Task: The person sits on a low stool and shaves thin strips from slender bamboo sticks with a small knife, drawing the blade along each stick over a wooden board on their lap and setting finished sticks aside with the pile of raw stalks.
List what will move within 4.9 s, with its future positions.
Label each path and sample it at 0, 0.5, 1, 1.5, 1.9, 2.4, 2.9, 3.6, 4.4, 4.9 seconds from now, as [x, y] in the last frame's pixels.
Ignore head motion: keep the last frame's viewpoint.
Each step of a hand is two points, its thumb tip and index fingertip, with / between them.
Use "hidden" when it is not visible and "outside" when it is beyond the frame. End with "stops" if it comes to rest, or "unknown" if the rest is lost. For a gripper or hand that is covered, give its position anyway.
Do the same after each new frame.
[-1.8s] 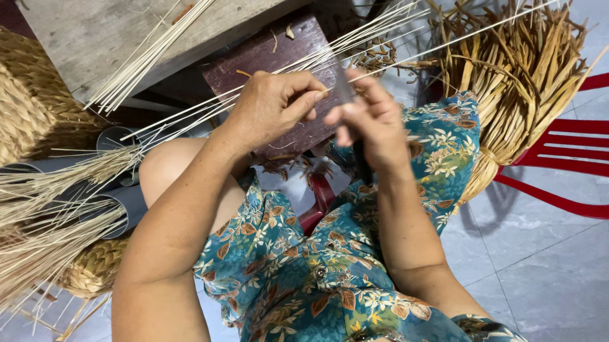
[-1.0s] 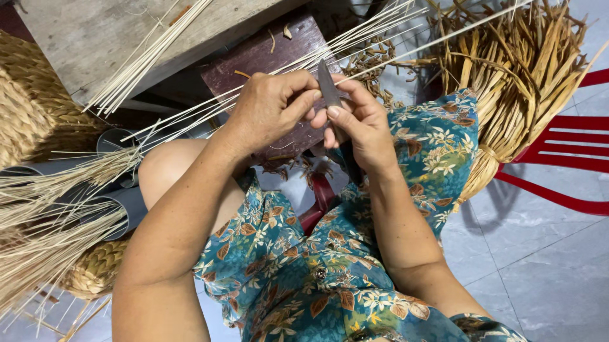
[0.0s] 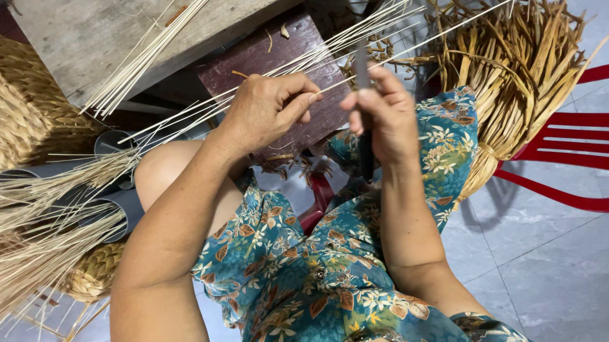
small knife with black handle: [364, 112] [337, 122] [409, 95] [353, 118] [387, 108] [374, 109] [346, 121] [378, 108] [365, 116] [382, 104]
thin pale bamboo strip: [328, 88] [337, 85] [343, 81] [324, 90] [345, 79] [328, 89] [332, 89] [338, 83] [340, 80] [333, 82]
right hand: [363, 89]/[361, 69] [334, 108]/[331, 76] [413, 71]/[417, 43] [350, 99]/[347, 72] [389, 83]/[392, 51] [373, 87]/[373, 65] [340, 107]/[337, 74] [376, 88]/[381, 53] [359, 94]/[361, 63] [383, 79]/[387, 53]

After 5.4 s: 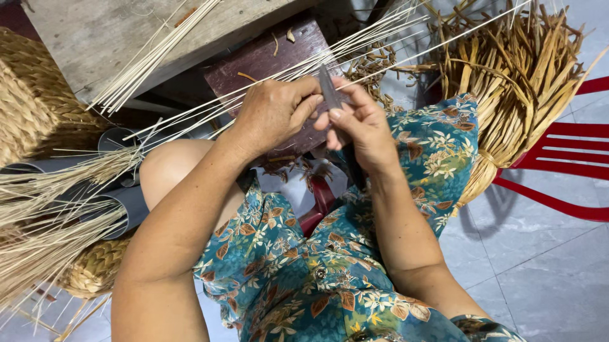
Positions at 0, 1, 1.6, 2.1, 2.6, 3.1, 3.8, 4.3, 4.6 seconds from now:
small knife with black handle: [341, 125] [345, 124] [384, 112] [381, 113] [350, 127] [420, 99] [347, 125] [368, 117] [378, 115]
thin pale bamboo strip: [335, 90] [329, 92] [346, 84] [335, 89] [338, 92] [337, 97] [384, 75] [344, 80] [384, 73]
left hand: [322, 98]/[320, 92] [323, 97]/[320, 95] [319, 96]/[317, 97] [317, 99]/[315, 97] [318, 103]/[318, 107] [308, 108]/[310, 114] [315, 96]/[317, 94] [306, 92]/[307, 94] [308, 92]/[309, 94]
right hand: [334, 110]/[333, 79] [339, 108]/[336, 81] [382, 91]/[387, 59] [383, 89]/[385, 64] [342, 110]/[338, 81] [428, 76]/[434, 48] [341, 106]/[340, 79] [367, 92]/[365, 68] [376, 90]/[381, 62]

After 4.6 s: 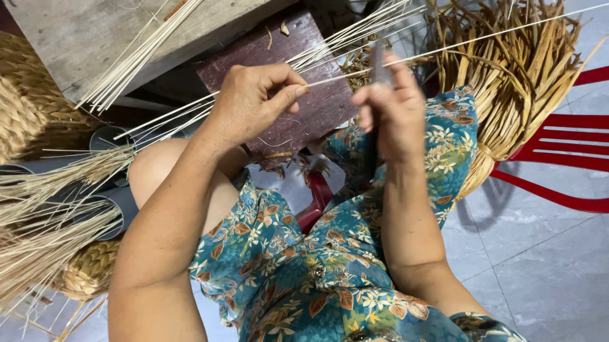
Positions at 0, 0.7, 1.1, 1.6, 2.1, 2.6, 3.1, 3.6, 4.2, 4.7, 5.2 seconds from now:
small knife with black handle: [375, 109] [357, 113] [333, 120] [351, 116] [368, 106] [336, 118] [334, 118] [361, 110] [359, 109] [334, 118] [335, 117]
thin pale bamboo strip: [381, 66] [335, 76] [380, 69] [379, 67] [333, 75] [376, 69] [376, 72] [348, 68] [368, 66] [318, 87] [313, 89]
left hand: [304, 87]/[305, 89] [302, 89]/[302, 90] [302, 92]/[303, 92] [304, 92]/[304, 92] [289, 88]/[291, 90] [291, 94]/[291, 95] [288, 91]/[288, 90] [274, 87]/[273, 88] [259, 66]/[259, 57] [295, 94]/[302, 90] [296, 98]/[301, 91]
right hand: [373, 84]/[378, 55] [355, 91]/[356, 64] [328, 105]/[323, 79] [347, 97]/[348, 68] [370, 80]/[371, 60] [331, 100]/[328, 77] [329, 102]/[328, 74] [360, 88]/[360, 60] [359, 86]/[361, 61] [332, 100]/[329, 75] [331, 101]/[328, 76]

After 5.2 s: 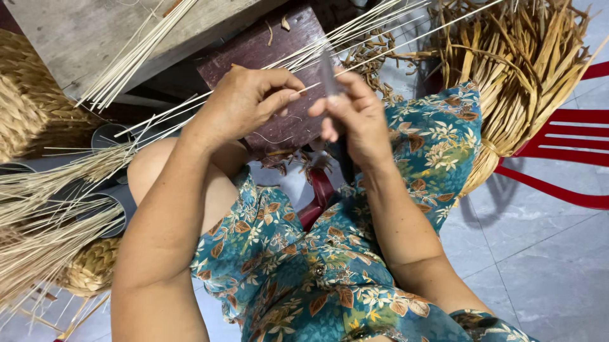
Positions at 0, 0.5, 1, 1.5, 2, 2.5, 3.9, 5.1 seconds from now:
small knife with black handle: [336, 114] [370, 100] [332, 115] [365, 102] [366, 103] [371, 108] [341, 112] [410, 94]
thin pale bamboo strip: [314, 85] [329, 71] [343, 71] [322, 72] [321, 73] [280, 74] [299, 82] [287, 75]
left hand: [296, 95]/[302, 87] [274, 89]/[279, 90] [290, 90]/[292, 89] [270, 86]/[273, 77] [289, 87]/[293, 85] [278, 77]/[277, 71] [286, 88]/[289, 87] [262, 85]/[262, 87]
right hand: [332, 98]/[329, 72] [373, 75]/[373, 51] [327, 96]/[324, 70] [365, 79]/[366, 54] [365, 78]/[366, 55] [366, 88]/[362, 69] [339, 94]/[343, 64] [416, 67]/[427, 39]

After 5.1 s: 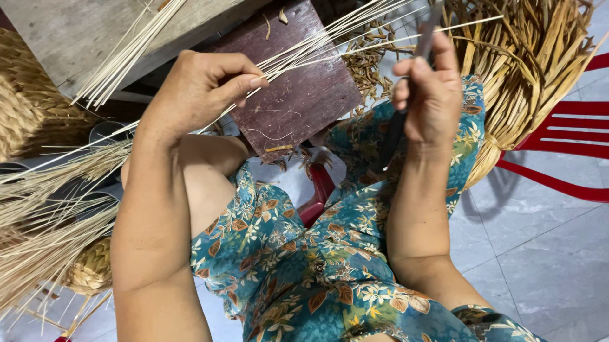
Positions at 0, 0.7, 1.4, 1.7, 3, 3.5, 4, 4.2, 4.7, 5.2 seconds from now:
small knife with black handle: [411, 87] [336, 109] [443, 81] [364, 98] [398, 90] [393, 92] [353, 107] [327, 129] [318, 151] [324, 165]
thin pale bamboo strip: [285, 69] [303, 74] [271, 59] [311, 72] [301, 50] [301, 50] hidden hidden hidden hidden
slender pale bamboo stick: hidden hidden hidden hidden hidden hidden hidden [171, 76] [271, 145] [308, 128]
left hand: [261, 80]/[261, 82] [292, 82]/[290, 81] [271, 62]/[270, 62] [306, 76]/[307, 73] unknown
right hand: [417, 60]/[428, 31] [332, 93]/[334, 59] [461, 47]/[474, 20] [362, 75]/[362, 51] [402, 67]/[402, 45] [398, 68]/[397, 48] [345, 83]/[335, 68] [317, 113]/[303, 81] [309, 134]/[297, 113] [318, 145]/[308, 122]

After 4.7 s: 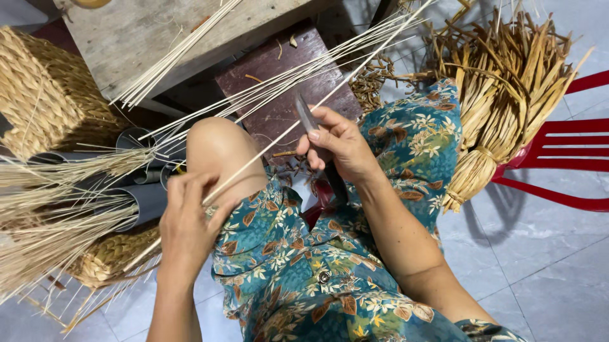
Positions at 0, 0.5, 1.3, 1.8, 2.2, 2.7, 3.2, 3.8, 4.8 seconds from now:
small knife with black handle: [321, 148] [326, 160] [327, 170] [371, 149] [386, 148] [448, 128] [376, 147] [412, 145] [404, 149]
slender pale bamboo stick: [278, 140] [312, 126] [306, 141] [292, 160] [296, 162] [260, 168] [272, 174] [268, 162] [278, 161]
left hand: [235, 201]/[213, 179] [184, 149]/[176, 150] [277, 160]/[283, 154] [253, 184]/[259, 177] [280, 175]/[286, 169] [244, 183]/[251, 178] [258, 185]/[265, 180] [252, 179]/[259, 175] [260, 179]/[267, 175]
right hand: [313, 131]/[303, 114] [321, 140]/[312, 121] [321, 152]/[312, 128] [368, 134]/[364, 108] [381, 128]/[377, 105] [454, 105]/[460, 76] [373, 131]/[370, 103] [417, 120]/[417, 87] [409, 124]/[407, 89]

